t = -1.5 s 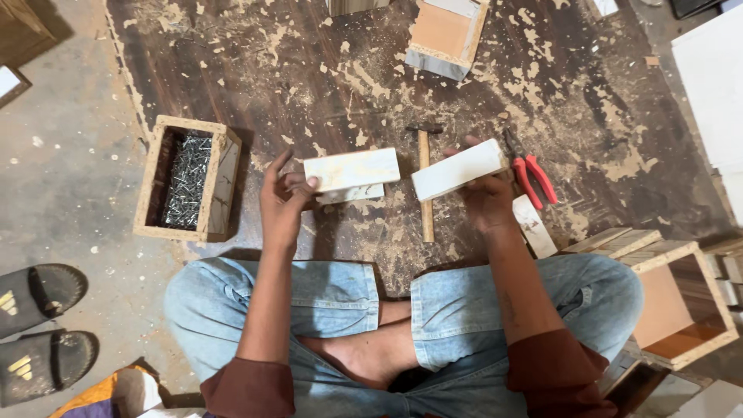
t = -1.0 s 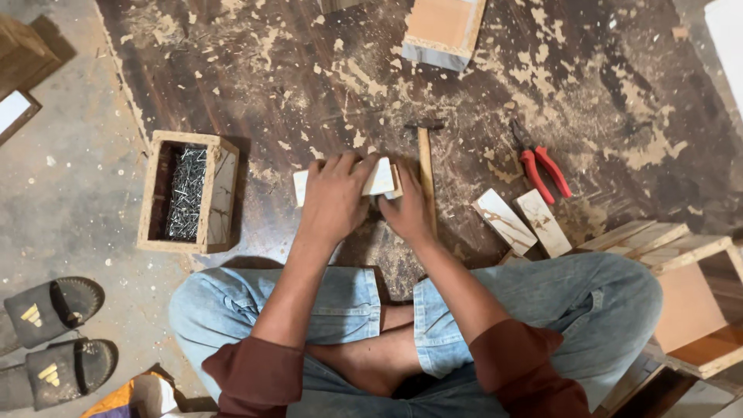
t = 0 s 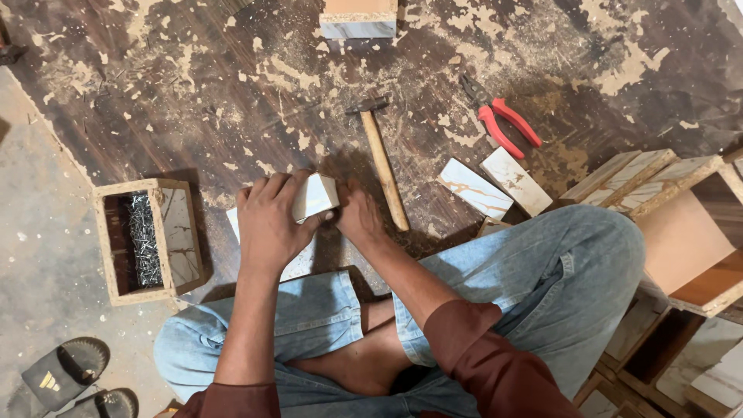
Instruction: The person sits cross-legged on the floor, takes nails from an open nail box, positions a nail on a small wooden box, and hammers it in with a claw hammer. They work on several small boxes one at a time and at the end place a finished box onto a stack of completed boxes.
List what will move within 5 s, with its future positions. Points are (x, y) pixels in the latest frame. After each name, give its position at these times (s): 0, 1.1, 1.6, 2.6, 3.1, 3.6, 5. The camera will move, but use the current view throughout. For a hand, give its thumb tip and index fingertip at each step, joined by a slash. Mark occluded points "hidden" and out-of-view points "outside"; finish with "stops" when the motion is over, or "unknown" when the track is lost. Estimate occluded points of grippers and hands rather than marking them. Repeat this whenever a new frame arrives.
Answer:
small wooden box with white marble-pattern sides: (284, 211) (282, 214) (282, 214) (283, 213) (282, 213) (283, 213) (300, 194)
left hand: (328, 217)/(305, 172) (328, 219)/(302, 174) (326, 217)/(305, 172) (327, 219)/(304, 177) (328, 219)/(305, 177) (329, 218)/(305, 175) (180, 198)/(163, 177)
right hand: (329, 205)/(333, 185) (323, 208)/(322, 171) (331, 199)/(323, 170) (327, 212)/(330, 175) (329, 201)/(334, 187) (322, 199)/(321, 165) (346, 198)/(339, 182)

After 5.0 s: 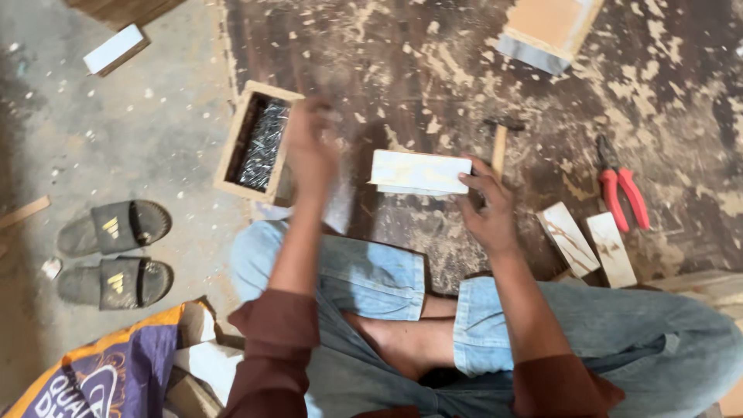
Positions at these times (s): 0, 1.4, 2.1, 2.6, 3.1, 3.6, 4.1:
hammer with wooden handle: (499, 151) (499, 151) (499, 151) (499, 151) (499, 151) (532, 192) (512, 239)
small steel nail: hidden (406, 173) (461, 183) stops
left hand: (328, 128)/(326, 105) (396, 172)/(406, 161) (457, 185)/(463, 179) (456, 188)/(464, 164) (456, 187)/(462, 161) (461, 186)/(466, 154) (462, 188)/(468, 149)
right hand: (457, 196)/(463, 179) (458, 195)/(462, 178) (463, 199)/(473, 171) (462, 199)/(475, 159) (476, 200)/(493, 163) (523, 230)/(512, 230) (501, 296)/(526, 253)

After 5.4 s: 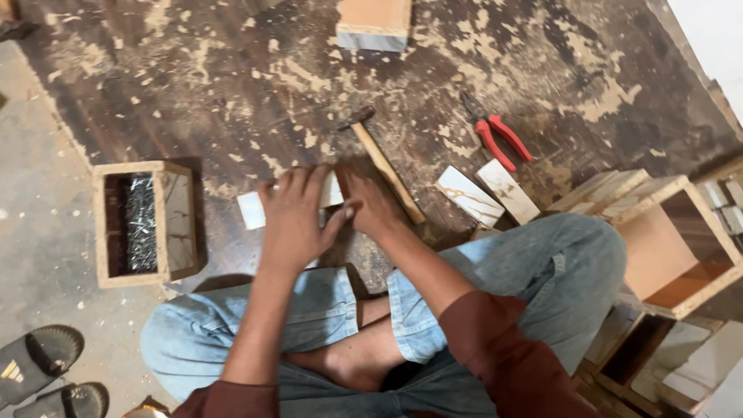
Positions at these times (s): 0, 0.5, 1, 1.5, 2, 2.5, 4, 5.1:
small wooden box with white marble-pattern sides: (290, 202) (284, 207) (283, 210) (283, 210) (293, 201) (307, 194) (313, 193) (334, 170)
hammer with wooden handle: (384, 165) (384, 165) (384, 165) (384, 165) (374, 153) (382, 223) (420, 251) hidden
left hand: (349, 209)/(324, 166) (336, 212)/(314, 167) (337, 213)/(314, 167) (337, 210)/(315, 167) (341, 207)/(322, 163) (348, 203)/(329, 161) (348, 205)/(333, 162) (285, 209)/(260, 169)
right hand: (339, 197)/(334, 164) (321, 205)/(324, 169) (323, 210)/(324, 170) (325, 215)/(325, 174) (379, 189)/(391, 155) (415, 260)/(416, 244) (436, 258)/(443, 256) (367, 173)/(370, 128)

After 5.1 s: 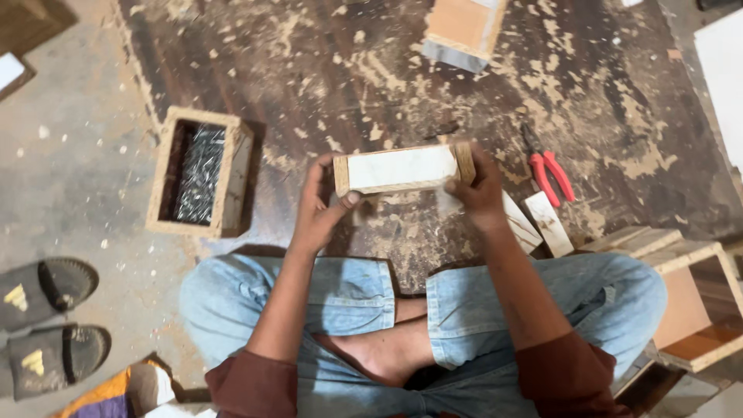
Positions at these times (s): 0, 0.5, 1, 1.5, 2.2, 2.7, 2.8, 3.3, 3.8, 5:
small wooden box with white marble-pattern sides: (403, 170) (413, 183) (417, 184) (415, 183) (404, 177) (404, 177) (404, 177) (405, 179) (404, 183) (412, 180)
hammer with wooden handle: hidden (397, 169) (397, 169) (397, 169) (397, 169) (462, 180) (467, 191) (438, 216) (413, 217) (336, 182)
small steel nail: hidden hidden hidden hidden hidden (257, 181) (297, 189) (364, 182) (368, 188) (370, 185)
left hand: (360, 194)/(339, 152) (379, 204)/(362, 157) (386, 197)/(364, 161) (383, 189)/(369, 166) (197, 179)/(200, 184) (257, 176)/(259, 171) (299, 187)/(299, 175) (363, 185)/(363, 172) (364, 192)/(368, 187) (369, 194)/(362, 173)
right hand: (440, 178)/(448, 137) (381, 216)/(375, 169) (375, 215)/(373, 167) (372, 211)/(374, 167) (469, 177)/(489, 165) (489, 184)/(486, 188) (497, 202)/(494, 199) (480, 254)/(467, 247) (463, 257)/(454, 265) (407, 221)/(423, 204)

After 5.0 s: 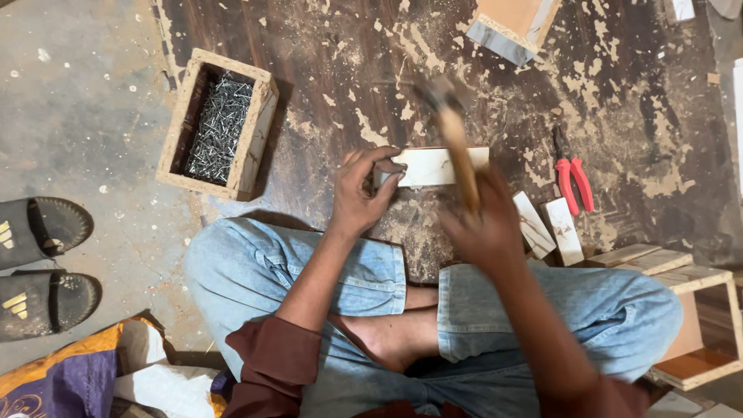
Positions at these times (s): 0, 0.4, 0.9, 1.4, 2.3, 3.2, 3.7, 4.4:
small wooden box with white marble-pattern sides: (438, 167) (431, 167) (433, 168) (437, 168) (441, 167) (444, 165) (422, 137) (365, 119)
hammer with wooden handle: (459, 157) (401, 122) (399, 126) (402, 131) (475, 238) (465, 223) (520, 181) (480, 186)
left hand: (397, 175)/(395, 153) (404, 203)/(384, 141) (412, 191)/(399, 143) (408, 192)/(401, 141) (409, 192)/(403, 144) (412, 191)/(407, 143) (397, 173)/(392, 138) (220, 117)/(221, 114)
right hand: (437, 210)/(456, 194) (415, 186)/(427, 160) (414, 187)/(438, 168) (419, 186)/(433, 161) (469, 285)/(464, 273) (470, 271)/(480, 236) (516, 229)/(535, 192) (472, 211)/(483, 178)

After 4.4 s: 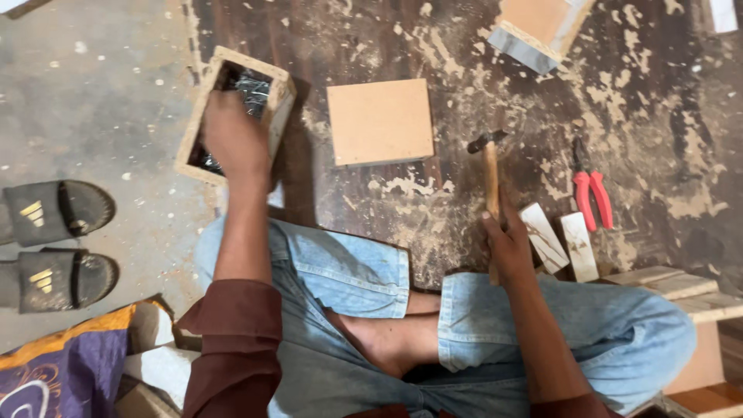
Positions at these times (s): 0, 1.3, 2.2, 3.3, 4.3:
hammer with wooden handle: (492, 195) (481, 198) (480, 197) (478, 201) (449, 193)
small steel nail: hidden hidden (227, 119) (397, 151) (417, 158)
left hand: (241, 114)/(241, 110) (239, 132)/(241, 125) (230, 115)/(231, 114) (393, 157)/(400, 143) (413, 159)/(418, 122)
right hand: (484, 219)/(498, 187) (471, 222)/(488, 190) (468, 221)/(487, 192) (466, 226)/(487, 194) (456, 233)/(465, 200)

